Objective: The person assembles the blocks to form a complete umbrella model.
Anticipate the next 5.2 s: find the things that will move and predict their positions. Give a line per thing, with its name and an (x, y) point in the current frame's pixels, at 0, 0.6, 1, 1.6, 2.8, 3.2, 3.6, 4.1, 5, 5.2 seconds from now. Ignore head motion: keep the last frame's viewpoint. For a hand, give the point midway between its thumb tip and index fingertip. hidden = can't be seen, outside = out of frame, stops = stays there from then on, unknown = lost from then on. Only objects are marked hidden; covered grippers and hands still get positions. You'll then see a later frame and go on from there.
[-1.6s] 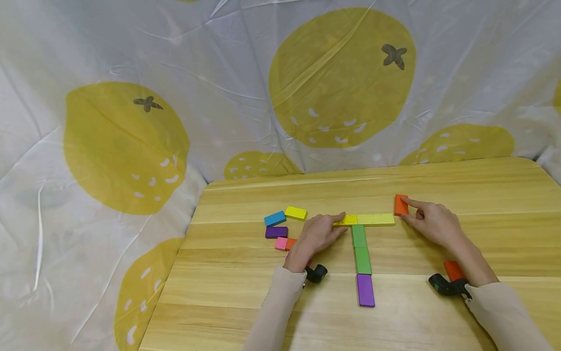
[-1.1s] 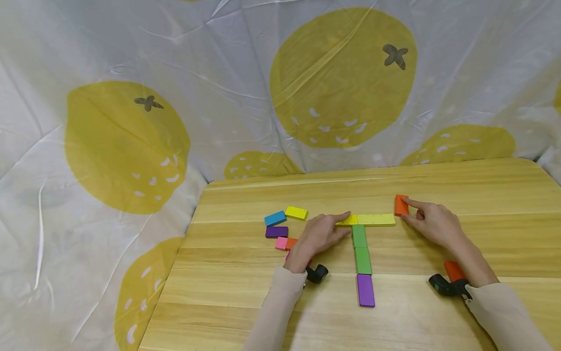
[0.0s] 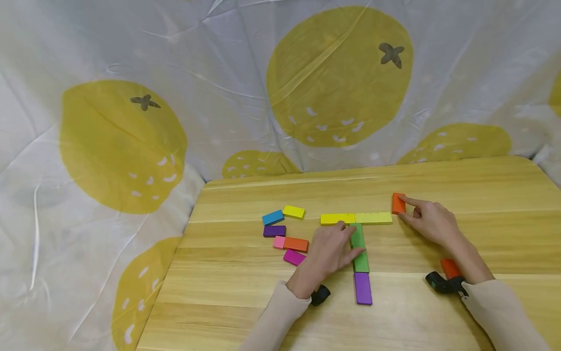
right hand: (395, 205) (396, 206) (396, 206) (396, 206) (395, 206) (395, 207) (395, 207) (393, 206) (397, 205) (410, 206)

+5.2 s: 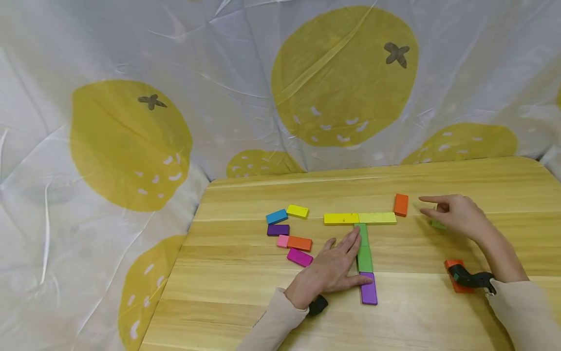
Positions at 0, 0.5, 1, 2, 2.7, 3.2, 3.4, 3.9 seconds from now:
light green block: (437, 223) (441, 216) (447, 209) (440, 205) (428, 202) (436, 200) (439, 198) (410, 176)
right hand: (415, 206) (427, 220) (437, 211) (438, 207) (434, 206) (440, 204) (441, 200) (413, 180)

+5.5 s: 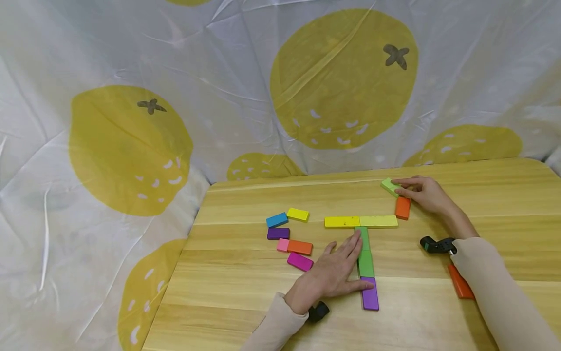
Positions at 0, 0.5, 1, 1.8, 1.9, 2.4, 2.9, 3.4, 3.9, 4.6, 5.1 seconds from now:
right hand: (391, 186) (390, 187) (390, 187) (417, 196) (429, 201) (436, 215) (430, 216) (422, 199) (414, 193) stops

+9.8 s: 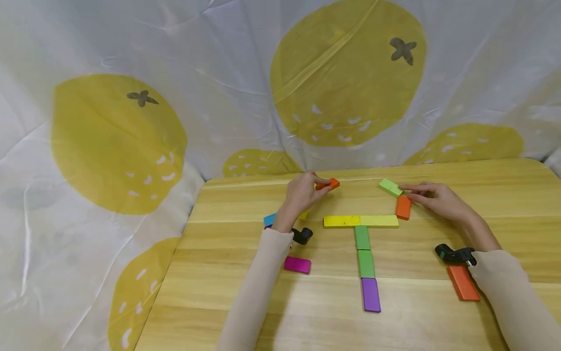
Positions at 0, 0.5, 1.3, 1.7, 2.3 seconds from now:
orange block: (329, 184) (340, 185) (365, 182) (367, 183) (369, 183)
left hand: (326, 187) (338, 183) (361, 181) stops

